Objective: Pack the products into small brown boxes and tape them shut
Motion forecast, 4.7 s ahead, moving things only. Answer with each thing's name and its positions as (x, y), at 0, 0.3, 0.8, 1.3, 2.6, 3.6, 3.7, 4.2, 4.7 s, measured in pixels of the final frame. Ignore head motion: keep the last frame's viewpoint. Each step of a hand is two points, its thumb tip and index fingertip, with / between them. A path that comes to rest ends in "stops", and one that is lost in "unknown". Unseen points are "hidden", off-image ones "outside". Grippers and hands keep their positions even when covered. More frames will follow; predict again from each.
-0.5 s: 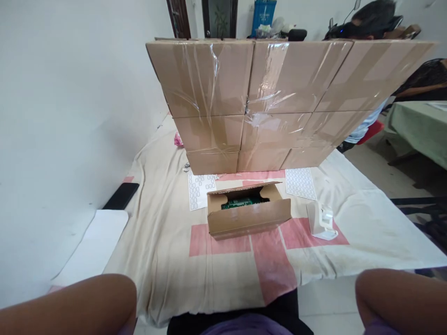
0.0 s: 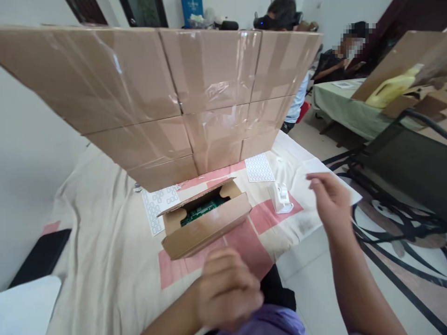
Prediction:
strip of clear tape: hidden hidden hidden hidden (289, 215) (294, 215) (294, 217) (242, 258) (192, 296)
left hand: (265, 279)/(270, 274) (291, 215)/(295, 198) (294, 210)/(288, 183) (294, 207)/(288, 182) (290, 207)/(285, 183) (291, 206)/(284, 181) (292, 200)/(282, 179) (255, 257)/(245, 226) (182, 286)/(186, 289)
right hand: (312, 181)/(306, 181) (296, 191)/(288, 201) (291, 195)/(288, 201) (288, 207)/(295, 221) (285, 207)/(293, 218) (303, 214)/(305, 223) (305, 214)/(305, 222) (256, 267)/(257, 274) (245, 220)/(244, 213)

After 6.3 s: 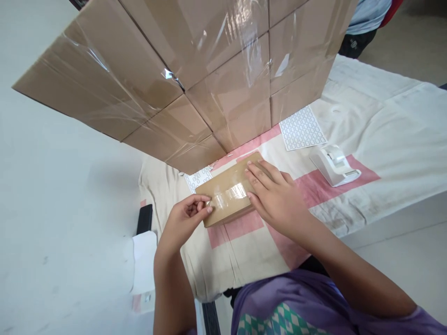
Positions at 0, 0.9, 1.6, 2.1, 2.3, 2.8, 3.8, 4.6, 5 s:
small brown box holding a green bottle: (233, 192) (232, 190) (231, 193) (231, 223) stops
partly used label sheet: (200, 178) (200, 178) (200, 178) (200, 178) (200, 178) (198, 185) (200, 189) stops
strip of clear tape: (219, 201) (218, 197) (210, 231) stops
left hand: (214, 206)/(211, 201) (211, 203)/(208, 196) (211, 199)/(204, 192) (195, 196)/(202, 196) (216, 191)/(200, 178) (211, 185)/(201, 177) (203, 183)/(191, 180) (187, 187)/(189, 189) (195, 187)/(194, 187)
right hand: (249, 191)/(246, 171) (248, 192)/(244, 172) (249, 194)/(242, 177) (303, 207)/(282, 206) (265, 158)/(258, 163) (208, 176)/(204, 179) (209, 177)/(208, 180) (209, 177)/(209, 181) (209, 168)/(204, 164)

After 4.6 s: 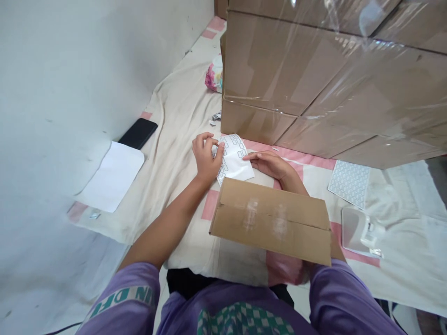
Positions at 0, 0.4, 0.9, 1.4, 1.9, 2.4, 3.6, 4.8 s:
small brown box holding a green bottle: (271, 221) (271, 221) (271, 221) (271, 221) (271, 221) (272, 229) (277, 229) (276, 227)
partly used label sheet: (234, 159) (236, 158) (224, 154) (225, 158) stops
small white label sticker: hidden hidden (249, 158) (311, 219) (308, 234) (312, 239) (317, 238) (317, 237)
left hand: (223, 144)/(219, 147) (236, 152)/(227, 150) (245, 164)/(233, 145) (230, 156)/(228, 149) (234, 161)/(231, 157) (234, 162)/(232, 157) (237, 165)/(235, 161) (231, 155)/(231, 156)
right hand: (255, 155)/(246, 158) (266, 147)/(262, 139) (247, 157)/(249, 160) (316, 224)/(315, 226) (308, 233)/(309, 231) (310, 235)/(312, 218) (309, 236)/(323, 215) (310, 232)/(318, 219)

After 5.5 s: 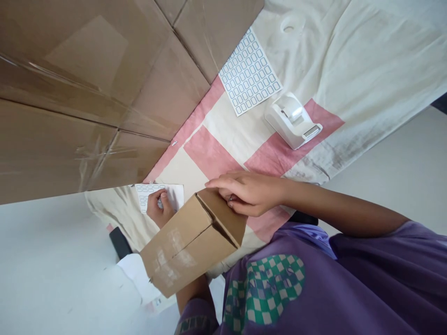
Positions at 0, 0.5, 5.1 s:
right hand: (229, 201)/(203, 190) (222, 200)/(214, 189) outside

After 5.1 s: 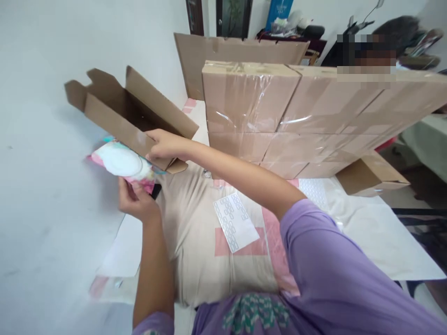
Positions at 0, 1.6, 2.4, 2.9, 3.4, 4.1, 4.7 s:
small brown box for wipes: (133, 116) (292, 201) (300, 223) (307, 222) (310, 231) (308, 232) (293, 226)
pink and white wet wipes pack: hidden (277, 238) (279, 197) (308, 184) (286, 225) (281, 218) (274, 213)
right hand: (148, 160)/(140, 150) (295, 253)/(274, 231) (288, 215)/(266, 186) (318, 204)/(303, 181) (298, 242)/(275, 218) (291, 238)/(276, 219) (344, 249)/(312, 231)

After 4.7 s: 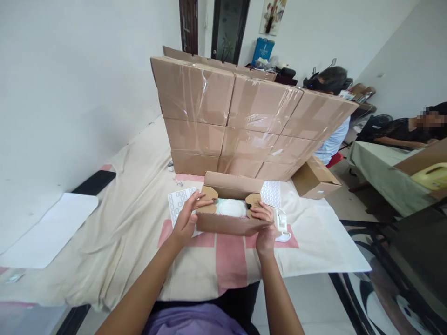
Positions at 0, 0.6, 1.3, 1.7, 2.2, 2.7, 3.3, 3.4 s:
small brown box for wipes: (231, 207) (233, 205) (223, 199) (222, 201) (225, 205) stops
left hand: (198, 216)/(201, 191) (203, 204)/(202, 179) (198, 198)/(201, 188) (202, 193)/(201, 185) (213, 193)/(212, 184) (225, 192)/(224, 184) (186, 208)/(183, 196) (184, 206)/(180, 195)
right hand: (271, 227)/(251, 215) (260, 218)/(266, 197) (250, 206)/(246, 199) (252, 208)/(245, 200) (253, 212)/(248, 199) (252, 212)/(248, 198) (258, 209)/(254, 195) (259, 210)/(255, 195)

